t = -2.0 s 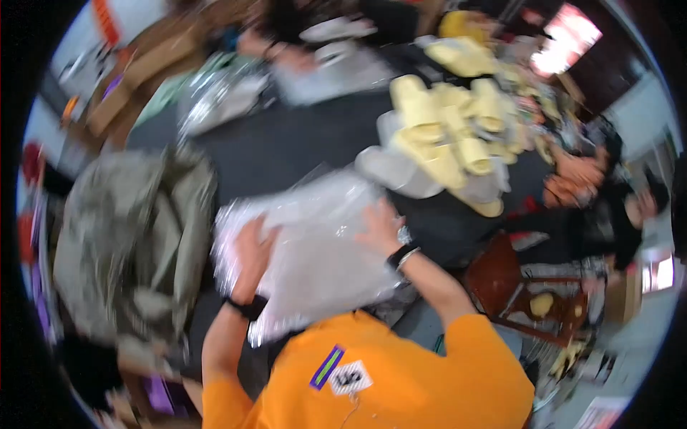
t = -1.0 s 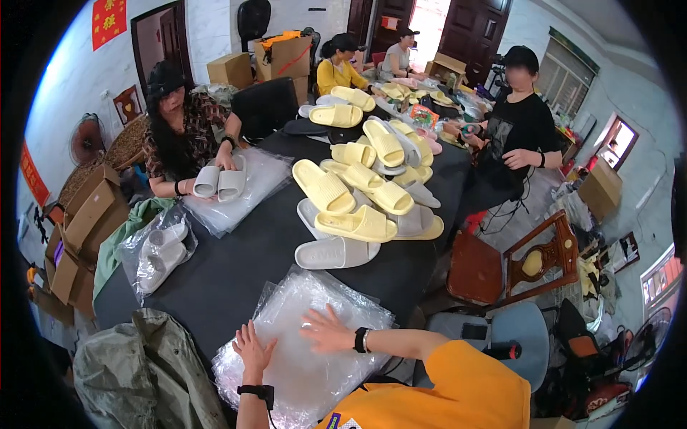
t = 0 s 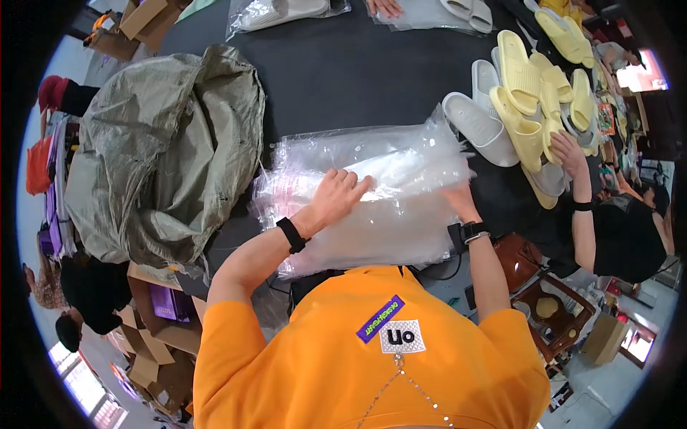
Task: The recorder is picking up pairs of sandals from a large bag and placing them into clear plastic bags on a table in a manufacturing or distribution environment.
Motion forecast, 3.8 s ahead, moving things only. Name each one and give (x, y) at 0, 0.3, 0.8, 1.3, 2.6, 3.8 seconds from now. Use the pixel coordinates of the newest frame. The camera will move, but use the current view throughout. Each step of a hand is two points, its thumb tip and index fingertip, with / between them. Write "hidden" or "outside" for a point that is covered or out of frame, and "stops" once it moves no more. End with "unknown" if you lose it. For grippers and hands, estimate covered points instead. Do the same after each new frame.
stack of clear plastic bags: (365, 198) (369, 199) (364, 193) (365, 199) (349, 186) (349, 186)
large gray-green woven sack: (166, 156) (166, 156) (166, 156) (166, 156) (166, 156) (132, 181)
left hand: (350, 192)/(366, 179) (350, 209)/(372, 202) (348, 157)/(345, 129) (345, 167)/(342, 148) (349, 229)/(349, 199) (80, 240)/(68, 222)
right hand: (438, 187)/(454, 165) (449, 187)/(458, 170) (438, 176)/(450, 160) (434, 176)/(452, 156) (379, 249)/(371, 216) (396, 246)/(392, 210)

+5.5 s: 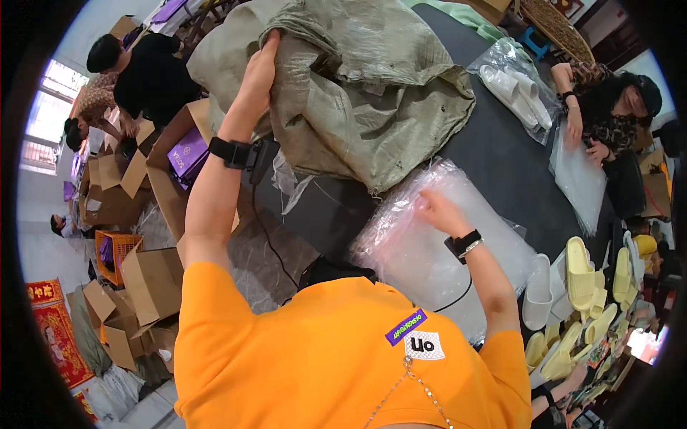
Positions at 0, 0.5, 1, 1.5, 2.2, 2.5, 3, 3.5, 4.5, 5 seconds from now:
left hand: (279, 32)/(292, 42) (314, 67)/(312, 60) (297, 63)/(289, 57) (345, 207)/(343, 208) (355, 161)/(354, 148) (345, 176)/(346, 159) (320, 180)/(321, 167) (323, 219)/(330, 209) (393, 276)/(420, 247) (429, 258)/(433, 240)
right hand: (419, 211)/(423, 192) (437, 217)/(438, 201) (437, 211)/(447, 179) (428, 219)/(441, 184) stops

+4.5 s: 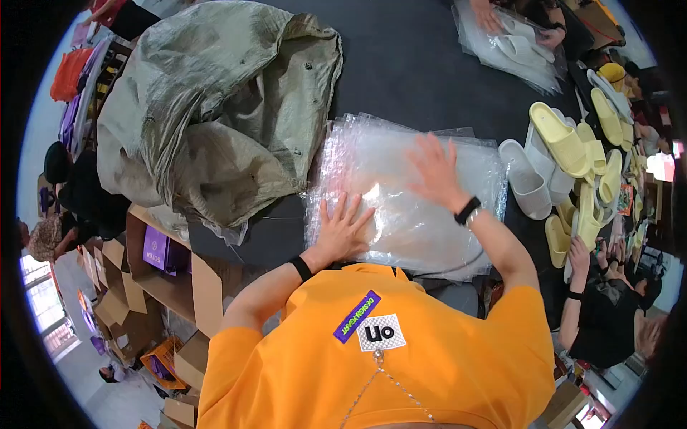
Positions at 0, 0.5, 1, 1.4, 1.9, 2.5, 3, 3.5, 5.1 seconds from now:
stack of clear plastic bags: (403, 195) (412, 198) (408, 201) (398, 209) (392, 205) stops
large gray-green woven sack: (220, 113) (220, 113) (220, 113) (220, 113) (220, 113) (220, 113) (220, 113) (207, 117) (229, 71)
left hand: (366, 250)/(373, 210) (386, 216)/(379, 197) (413, 159)/(406, 125) (404, 167)/(393, 141) (396, 233)/(416, 200) (375, 265)/(394, 234) (241, 121)/(241, 114) (135, 144)/(128, 124) (128, 147)/(129, 142)
right hand: (408, 188)/(407, 155) (414, 247)/(415, 220) (493, 211)/(498, 210) (460, 236)/(471, 222) (415, 270)/(428, 238) (419, 267)/(429, 239) (432, 267)/(440, 237) (315, 135)/(308, 128) (471, 64)/(453, 54)

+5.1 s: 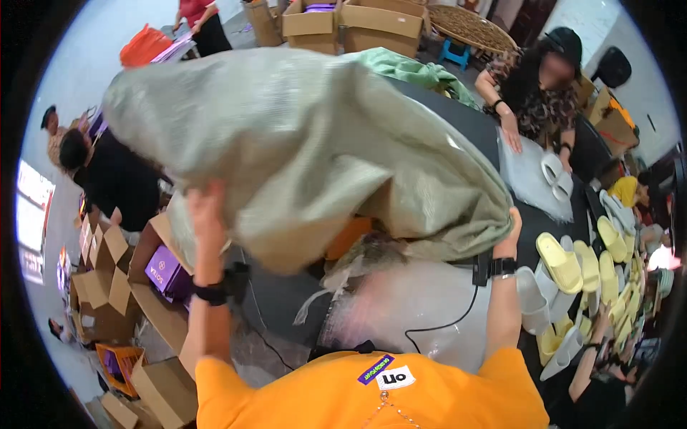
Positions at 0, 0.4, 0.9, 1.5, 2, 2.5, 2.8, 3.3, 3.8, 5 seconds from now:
large gray-green woven sack: (311, 156) (334, 157) (352, 179) (348, 164) (339, 159) (340, 164) (385, 143) (395, 145) (392, 155) (384, 139)
left hand: (211, 186)/(211, 181) (397, 208)/(394, 210) (366, 142)/(375, 141) (311, 187)/(318, 177) (228, 214)/(215, 222) (250, 184)/(251, 179) (325, 161)/(323, 158) (343, 161)/(340, 156) (323, 171)/(323, 165) (290, 266)/(291, 258)
right hand: (509, 207)/(498, 197) (455, 207)/(433, 210) (454, 204)/(442, 202) (437, 180)/(432, 172) (442, 188)/(435, 180) (417, 232)/(415, 218) (430, 241)/(430, 224) (432, 236)/(440, 221) (429, 236)/(429, 225) (442, 227)/(442, 222)

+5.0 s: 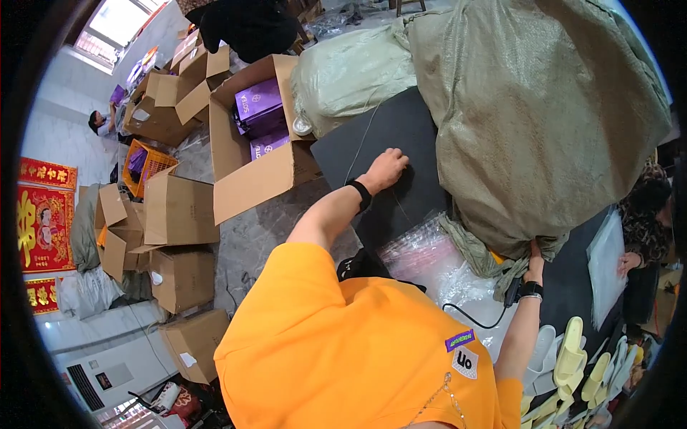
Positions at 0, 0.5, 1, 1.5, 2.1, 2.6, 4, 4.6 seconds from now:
large gray-green woven sack: (531, 134) (534, 134) (535, 124) (541, 122) (543, 123) (545, 121) (560, 133) (584, 177)
left hand: (400, 169)/(405, 163) (300, 140)/(301, 147) (330, 143)/(339, 144) (344, 150)/(344, 148) (358, 153)/(364, 153) (333, 144)/(331, 129) (526, 119)/(534, 111) (514, 234)/(529, 230)
right hand: (534, 238)/(533, 235) (533, 240)/(533, 239) (533, 241)/(534, 239) (535, 241)/(535, 240) (535, 241)/(534, 242) (535, 242)/(535, 240) (531, 234)/(531, 228) (572, 318)/(568, 307)

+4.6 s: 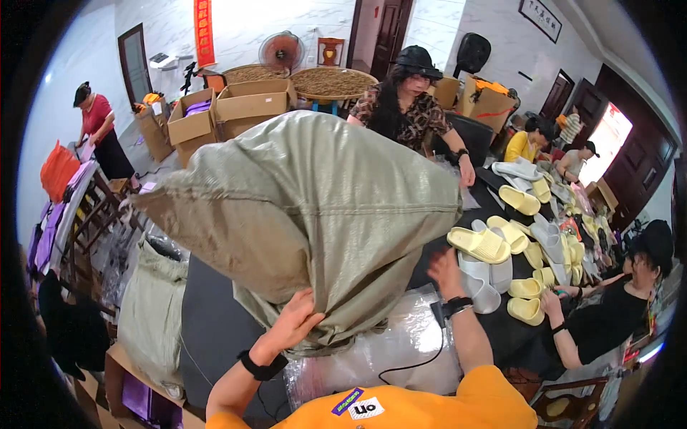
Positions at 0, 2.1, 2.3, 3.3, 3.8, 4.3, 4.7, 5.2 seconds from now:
large gray-green woven sack: (311, 225) (368, 231) (369, 223) (246, 229) (257, 255) (245, 258) (227, 247) (230, 259)
left hand: (322, 316)/(326, 302) (251, 242)/(249, 207) (249, 241)/(237, 201) (115, 216)/(117, 206) (98, 246)/(102, 237) (97, 248)/(108, 244) (130, 241)/(124, 236) (150, 266)/(140, 267)
right hand: (452, 249)/(442, 248) (458, 199)/(455, 175) (432, 202)/(425, 155) (391, 262)/(379, 262) (403, 181)/(389, 180) (394, 256)/(369, 259) (274, 244)/(269, 227) (254, 270)/(267, 235)

